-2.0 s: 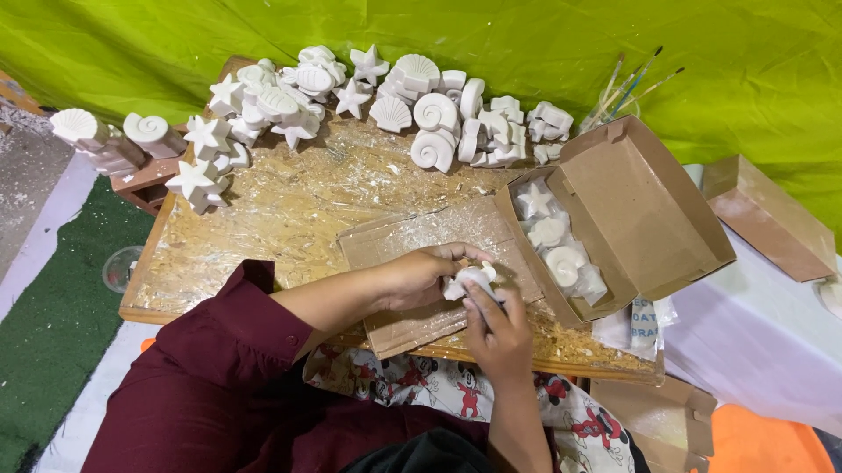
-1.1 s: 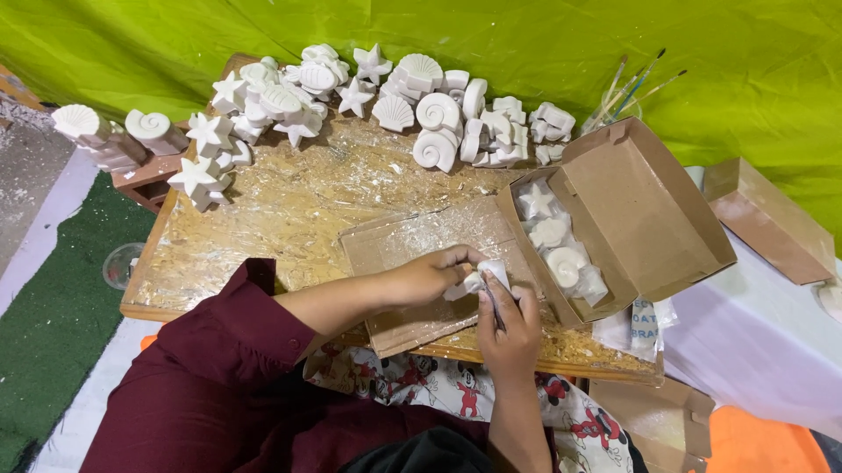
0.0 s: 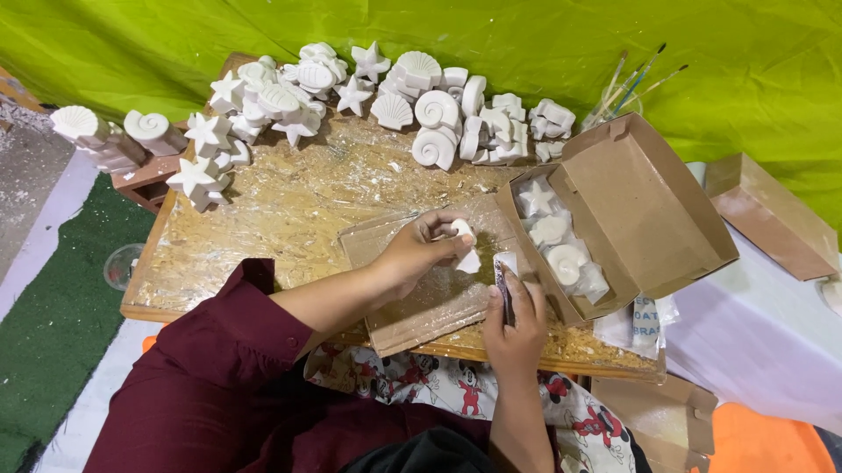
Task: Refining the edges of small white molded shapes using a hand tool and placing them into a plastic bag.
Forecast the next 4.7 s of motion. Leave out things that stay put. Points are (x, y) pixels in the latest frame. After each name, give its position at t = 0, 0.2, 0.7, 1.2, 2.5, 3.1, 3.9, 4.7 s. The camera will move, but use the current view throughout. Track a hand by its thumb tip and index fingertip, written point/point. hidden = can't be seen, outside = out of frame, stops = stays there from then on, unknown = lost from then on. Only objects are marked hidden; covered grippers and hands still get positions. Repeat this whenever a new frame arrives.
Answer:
white molded seahorse shape: (464, 246) (467, 254) (469, 252) (466, 255) (476, 267) (451, 211) (435, 177) (438, 177)
folded gray sandpaper tool: (505, 281) (511, 282) (488, 282) (495, 281) (509, 284) (542, 239) (505, 172) (484, 185)
left hand: (468, 241)/(462, 220) (470, 247)/(459, 226) (467, 245)/(473, 240) (471, 249)/(477, 245) (476, 259)/(485, 253) (450, 218)/(455, 208) (442, 186)/(443, 157) (438, 196)/(438, 150)
right hand: (495, 294)/(500, 280) (502, 294)/(508, 278) (478, 293)/(481, 277) (486, 294)/(488, 278) (501, 292)/(501, 281) (535, 252)/(558, 218) (494, 187)/(508, 157) (479, 198)/(477, 178)

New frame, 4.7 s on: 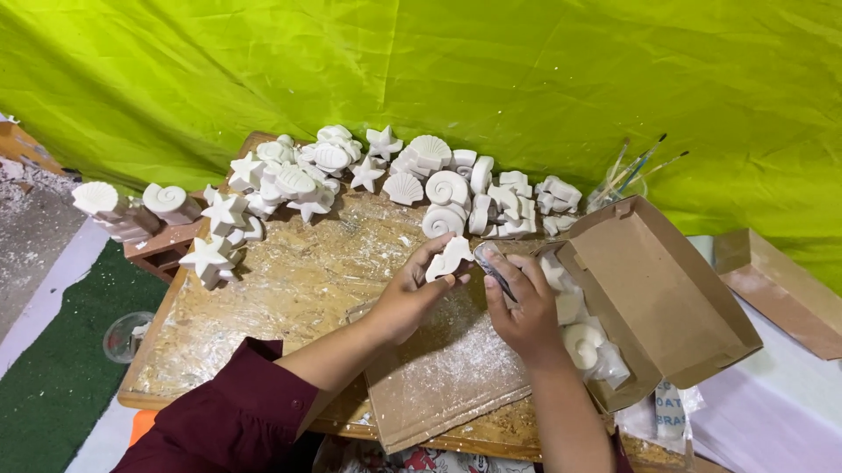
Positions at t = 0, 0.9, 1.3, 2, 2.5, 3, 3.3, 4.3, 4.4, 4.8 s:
folded gray sandpaper tool: (495, 268) (479, 271) (496, 260) (493, 261) (490, 263) (492, 262) (485, 267) (487, 270) (480, 277) (487, 271)
left hand: (449, 278)/(448, 232) (453, 289)/(457, 235) (452, 285)/(456, 233) (458, 295)/(463, 241) (455, 285)/(462, 233) (461, 291)/(463, 234) (445, 272)/(455, 232) (441, 270)/(450, 227) (433, 262)/(440, 221) (430, 260)/(454, 230)
right hand: (490, 281)/(488, 262) (468, 287)/(458, 274) (486, 277)/(480, 261) (486, 277)/(480, 263) (483, 279)/(477, 266) (483, 276)/(479, 265) (471, 283)/(463, 271) (479, 282)/(471, 269) (473, 286)/(467, 279) (477, 280)/(476, 269)

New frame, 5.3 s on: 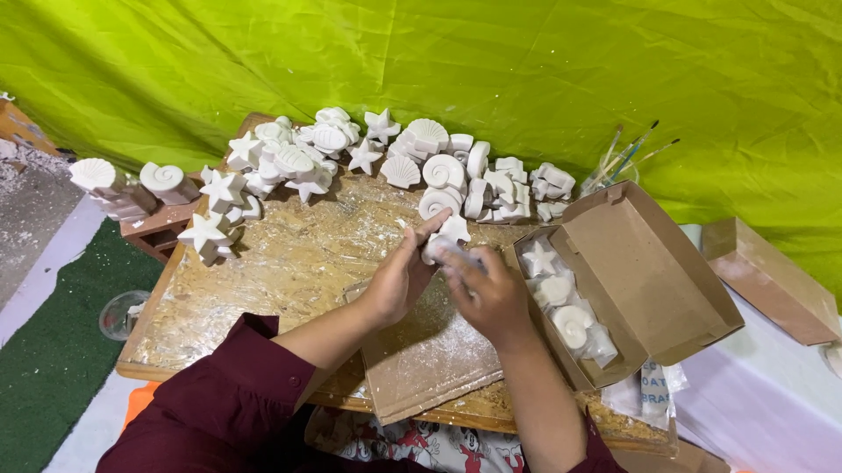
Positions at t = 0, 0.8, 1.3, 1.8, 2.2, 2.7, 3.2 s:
white molded seahorse shape: (445, 238) (444, 242) (436, 234) (413, 231) (417, 238) (439, 253) (458, 275)
folded gray sandpaper tool: (460, 260) (479, 242) (486, 239) (483, 244) (484, 257) (467, 326) (467, 326)
left hand: (411, 230)/(449, 212) (397, 221)/(450, 216) (439, 249)/(440, 216) (396, 214)/(435, 228) (404, 214)/(436, 231) (424, 232)/(449, 249) (439, 258)/(458, 265)
right hand: (452, 272)/(442, 259) (470, 255)/(467, 238) (481, 250)/(481, 231) (494, 266)/(492, 242) (490, 269)/(489, 258) (473, 272)/(483, 233) (456, 274)/(455, 257)

